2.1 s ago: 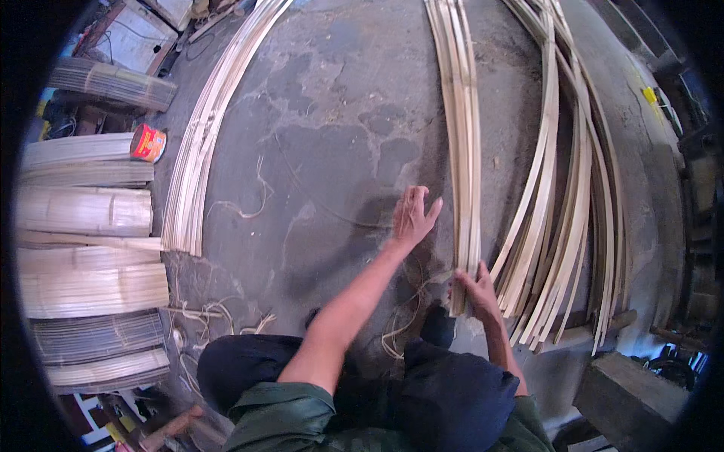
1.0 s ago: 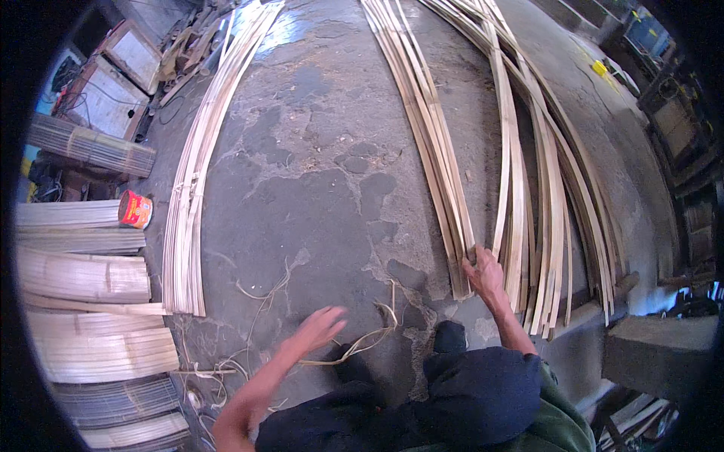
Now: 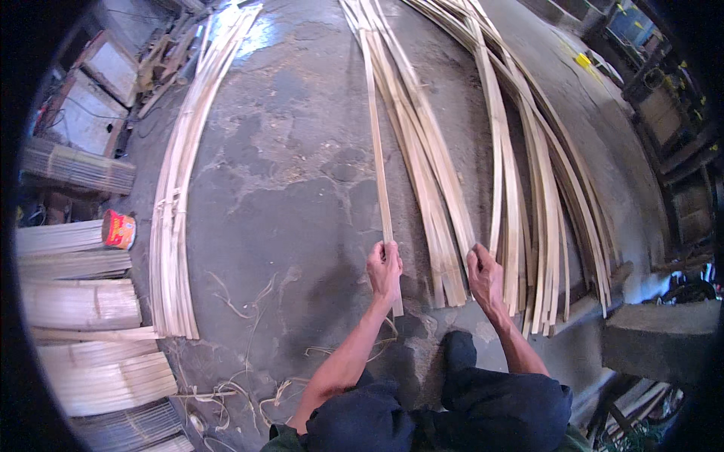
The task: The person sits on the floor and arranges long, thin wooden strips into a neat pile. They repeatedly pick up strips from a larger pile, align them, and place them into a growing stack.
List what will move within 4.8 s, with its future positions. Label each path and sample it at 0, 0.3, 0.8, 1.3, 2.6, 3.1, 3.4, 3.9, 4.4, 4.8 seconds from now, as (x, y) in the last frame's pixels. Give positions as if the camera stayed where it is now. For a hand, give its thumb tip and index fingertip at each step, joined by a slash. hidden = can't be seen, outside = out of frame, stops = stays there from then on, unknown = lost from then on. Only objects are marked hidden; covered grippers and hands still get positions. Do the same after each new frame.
long thin bamboo strip: (378, 153) (341, 149) (338, 174) stops
long thin bamboo strip: (437, 147) (423, 145) (350, 171) stops
long thin bamboo strip: hidden hidden hidden hidden (417, 148) (375, 157) (366, 157) (379, 157) (358, 160) (361, 177)
left hand: (394, 241)/(393, 246) (361, 243)/(368, 252) (372, 271)/(377, 279) (376, 273)/(378, 277) (376, 284)/(363, 282) (386, 279)/(376, 255) stops
right hand: (472, 254)/(473, 251) (434, 246)/(440, 226) (395, 295)/(396, 277) (395, 294)/(399, 275) (440, 260)/(447, 242) (407, 282)/(411, 262) (395, 287)/(400, 267) (416, 284)/(420, 264) (389, 289)/(392, 269) (394, 291)/(394, 269)

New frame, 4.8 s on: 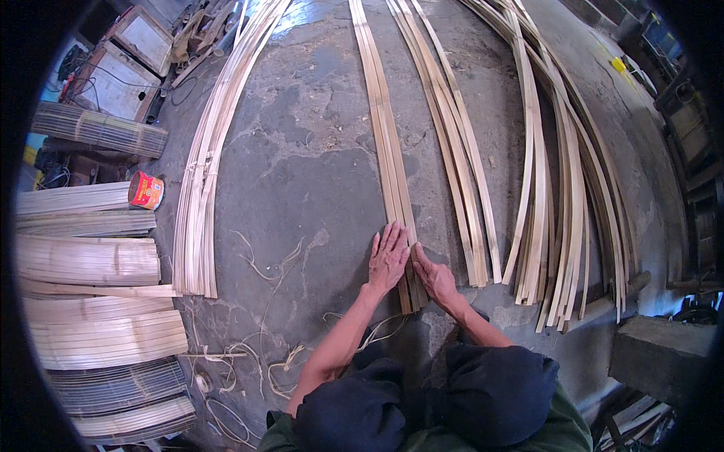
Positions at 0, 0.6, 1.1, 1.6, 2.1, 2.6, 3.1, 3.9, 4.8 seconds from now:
long thin bamboo strip: (396, 147) (389, 129) stops
long thin bamboo strip: hidden (453, 130) (457, 122) (405, 125) (401, 123) (381, 119) (363, 127) (368, 142) (365, 131)
left hand: (407, 250)/(406, 228) (415, 256)/(411, 230) (422, 259)/(415, 233) (419, 258)/(409, 232) (416, 256)/(410, 233) (395, 221)/(384, 207) (387, 230)/(373, 215) (391, 238)/(376, 220) (420, 255)/(411, 228)
right hand: (416, 266)/(418, 244) (468, 242)/(476, 228) (477, 237)/(484, 229) (428, 256)/(433, 237) (425, 258)/(430, 240) (417, 255)/(420, 237) (388, 267)/(387, 249) (463, 241)/(468, 227) (439, 253)/(443, 237)

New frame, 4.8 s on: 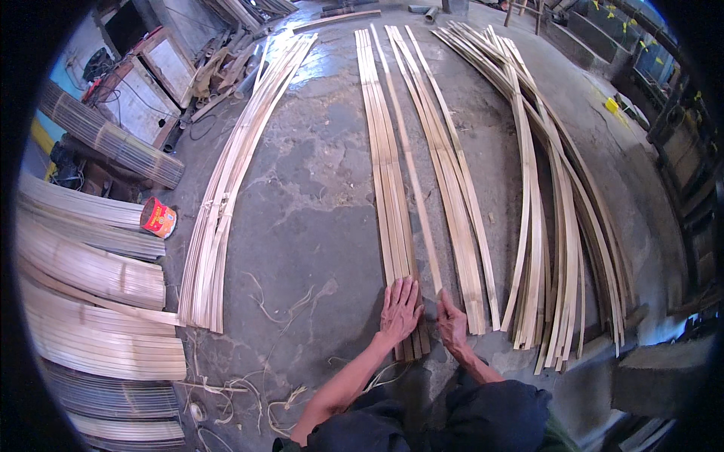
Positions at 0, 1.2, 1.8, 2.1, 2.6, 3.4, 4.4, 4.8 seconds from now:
long thin bamboo strip: (415, 183) (370, 186) (365, 195) (369, 194) (361, 197) (372, 192) stops
long thin bamboo strip: hidden hidden hidden hidden hidden (419, 188) (409, 198) (410, 200)
left hand: (421, 307)/(414, 282) (387, 276)/(374, 266) (383, 287)/(369, 271) (389, 292)/(374, 276) (390, 295)/(371, 278) (424, 305)/(415, 280) (418, 303)/(413, 280) (422, 306)/(422, 283)
right hand: (440, 305)/(443, 291) (388, 314)/(384, 302) (388, 333)/(383, 330) (393, 338)/(393, 339) (453, 304)/(463, 285) (438, 311)/(445, 296) (427, 321)/(430, 305) (429, 326)/(431, 308)

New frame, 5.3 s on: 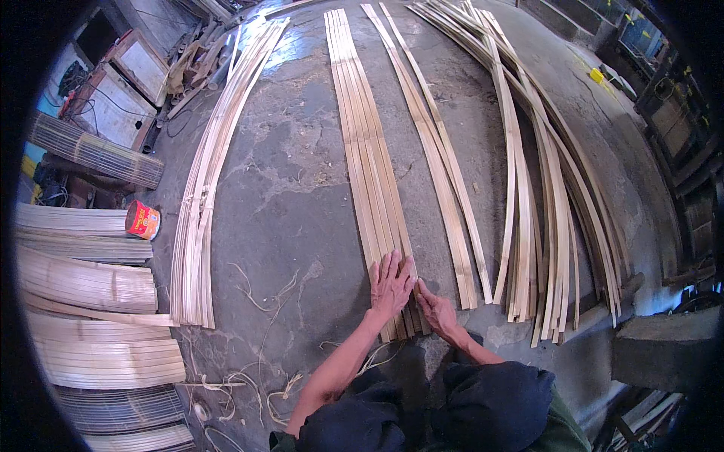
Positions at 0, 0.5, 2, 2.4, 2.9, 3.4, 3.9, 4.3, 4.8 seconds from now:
long thin bamboo strip: hidden (438, 174) (415, 165) (394, 163) (393, 162) (336, 168) (344, 172) (341, 174) (327, 170)
left hand: (412, 280)/(409, 257) (415, 282)/(409, 258) (414, 282)/(409, 259) (414, 283)/(409, 258) (405, 261)/(398, 247) (355, 247)/(345, 242) (368, 260)/(354, 251) (361, 262)/(350, 253) (351, 259)/(335, 245)
right hand: (419, 298)/(421, 280) (457, 279)/(465, 262) (437, 277)/(437, 267) (426, 287)/(430, 271) (422, 290)/(426, 270) (382, 310)/(375, 297) (408, 298)/(404, 290) (459, 272)/(468, 254) (467, 266)/(473, 255)

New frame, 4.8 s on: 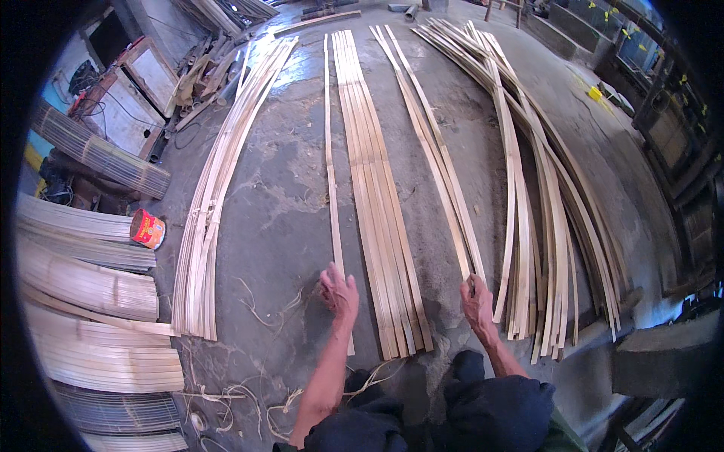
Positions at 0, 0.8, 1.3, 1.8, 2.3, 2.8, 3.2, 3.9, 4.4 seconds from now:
long thin bamboo strip: (450, 181) (399, 187) (396, 178) (337, 191) (337, 198) (350, 198) (317, 187) (306, 199) (306, 199)
long thin bamboo strip: hidden hidden hidden hidden hidden hidden (454, 181) (453, 175) (405, 184)
left hand: (353, 279)/(337, 265) (420, 304)/(414, 281) (407, 282)/(401, 267) (361, 267)/(352, 255) (368, 279)/(353, 269) (368, 282)/(356, 272) (336, 272)/(326, 265) (395, 296)/(385, 274) (419, 304)/(411, 279)
right hand: (466, 286)/(472, 276) (429, 303)/(434, 289) (432, 305)/(436, 286) (366, 318)/(368, 295) (371, 333)/(371, 305) (377, 331)/(376, 315) (474, 286)/(480, 271) (474, 278)/(481, 264) (429, 296)/(435, 280)

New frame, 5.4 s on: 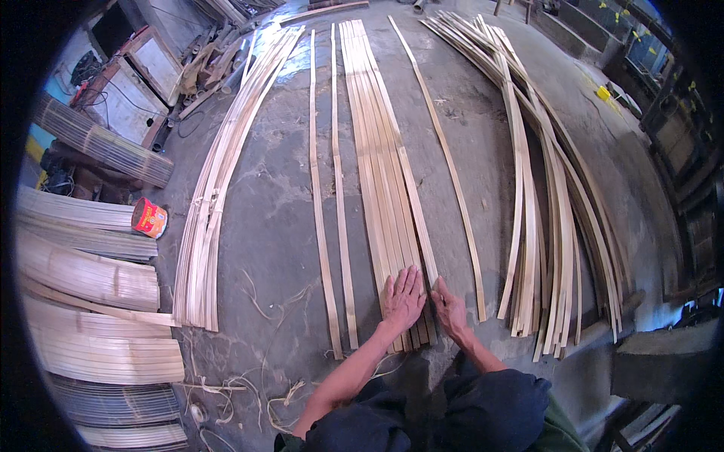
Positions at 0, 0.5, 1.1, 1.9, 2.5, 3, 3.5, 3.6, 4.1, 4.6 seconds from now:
long thin bamboo strip: (409, 181) (400, 171) (354, 181) (331, 186) stops
long thin bamboo strip: (452, 172) (452, 172) (452, 172) (452, 172) (451, 170) (451, 173) (408, 178) (408, 179) (409, 177) (397, 180)
left hand: (423, 296)/(417, 271) (410, 262)/(404, 253) (374, 269)/(362, 260) (346, 266)/(334, 256) (397, 288)/(384, 268) (429, 307)/(421, 282) (428, 307)/(422, 282) (427, 306)/(421, 281) (426, 304)/(422, 281) (406, 294)/(398, 273)
right hand: (434, 292)/(441, 276) (425, 300)/(429, 281) (379, 318)/(373, 298) (397, 322)/(393, 313) (475, 285)/(482, 271) (469, 285)/(476, 271) (433, 296)/(438, 280) (433, 296)/(438, 282) (438, 297)/(444, 280) (414, 299)/(416, 282)

